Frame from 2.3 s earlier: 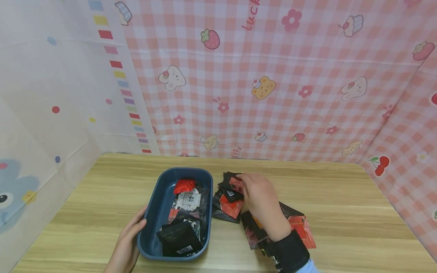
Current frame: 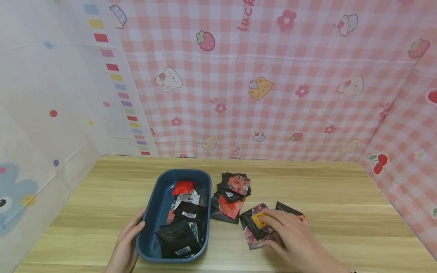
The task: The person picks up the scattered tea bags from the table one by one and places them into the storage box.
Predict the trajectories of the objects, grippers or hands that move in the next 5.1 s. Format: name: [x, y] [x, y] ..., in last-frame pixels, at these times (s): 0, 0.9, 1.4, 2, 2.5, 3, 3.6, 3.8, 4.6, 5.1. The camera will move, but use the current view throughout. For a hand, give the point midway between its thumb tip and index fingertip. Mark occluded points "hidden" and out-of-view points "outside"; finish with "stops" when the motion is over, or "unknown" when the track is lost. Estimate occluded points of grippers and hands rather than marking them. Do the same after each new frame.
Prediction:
black and red tea bag: [302, 219] [294, 230] [294, 233] [268, 225] [220, 205] [172, 208] [166, 216] [170, 212] stops
right hand: [258, 226] [292, 227] [293, 224] [264, 219] [223, 202] [181, 199] [176, 210] [179, 205] [233, 183] [235, 186]

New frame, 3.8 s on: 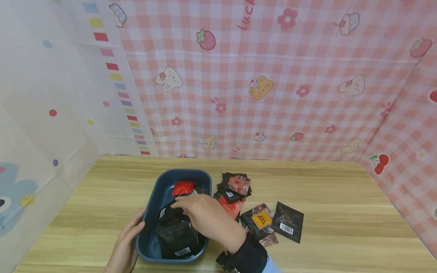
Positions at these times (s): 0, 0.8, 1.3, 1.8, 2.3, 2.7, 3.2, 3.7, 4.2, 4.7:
black and pink tea bag: [238, 184] [236, 184] [238, 185] [239, 175] [216, 174] [182, 199] [169, 213] [165, 213] stops
right hand: [179, 205] [234, 183] [236, 186] [244, 176] [225, 173] [185, 201] [179, 214] [195, 195] [250, 183] [277, 192]

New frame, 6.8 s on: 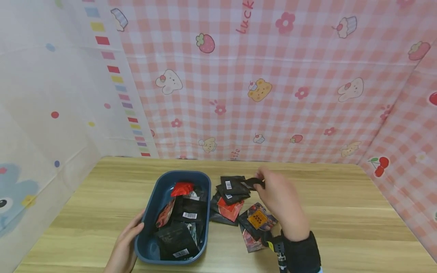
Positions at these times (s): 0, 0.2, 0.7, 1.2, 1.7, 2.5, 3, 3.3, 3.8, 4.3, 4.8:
black and pink tea bag: [253, 184] [237, 185] [182, 205] [176, 208] [179, 207] [180, 202] stops
tea bag with orange label: [257, 219] [257, 219] [257, 219] [257, 219] [257, 219] [257, 219] [257, 219] [257, 221] [256, 216] [255, 197] [235, 186]
right hand: [252, 182] [237, 184] [193, 200] [182, 208] [186, 206] [239, 191] [254, 205] [252, 209] [254, 202] [252, 188] [236, 183]

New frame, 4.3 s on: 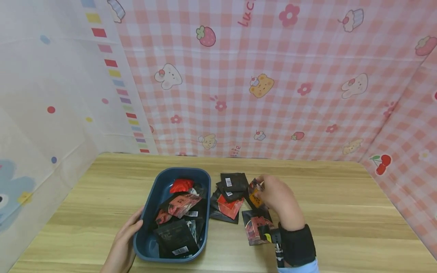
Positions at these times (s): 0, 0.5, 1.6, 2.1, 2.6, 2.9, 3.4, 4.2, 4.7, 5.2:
tea bag with orange label: [255, 195] [235, 184] [173, 209] [172, 208] [166, 206] stops
black and pink tea bag: [257, 227] [257, 227] [257, 227] [257, 227] [257, 227] [257, 227] [257, 227] [257, 224] [254, 210] [227, 196]
right hand: [252, 186] [236, 181] [182, 211] [183, 212] [183, 210] [202, 209] [249, 208] [262, 214] [254, 203] [235, 194]

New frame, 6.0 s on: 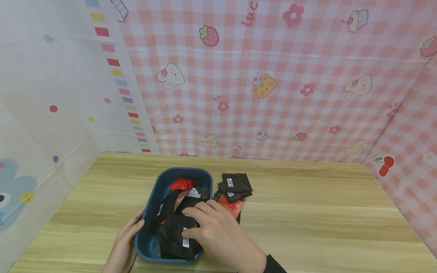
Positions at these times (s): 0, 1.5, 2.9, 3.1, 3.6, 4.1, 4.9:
black tea bag with barcode: [237, 182] [237, 182] [236, 183] [236, 183] [232, 183] [222, 179] [167, 228]
right hand: [187, 227] [223, 191] [234, 183] [235, 185] [234, 179] [221, 177] [169, 231]

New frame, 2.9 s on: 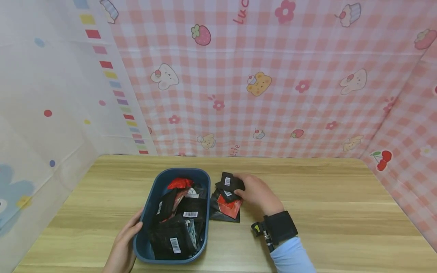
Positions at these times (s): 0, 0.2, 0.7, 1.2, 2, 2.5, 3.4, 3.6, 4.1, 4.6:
black tea bag with barcode: [233, 182] [233, 183] [229, 182] [218, 179] [164, 229] [161, 231] [157, 239] stops
black tea bag with barcode: [230, 195] [230, 195] [230, 195] [230, 195] [230, 195] [230, 195] [225, 187] [225, 187] [225, 190] [222, 188]
right hand: [232, 182] [233, 184] [231, 178] [218, 176] [166, 232] [164, 243] [215, 192] [219, 191] [220, 195] [225, 188]

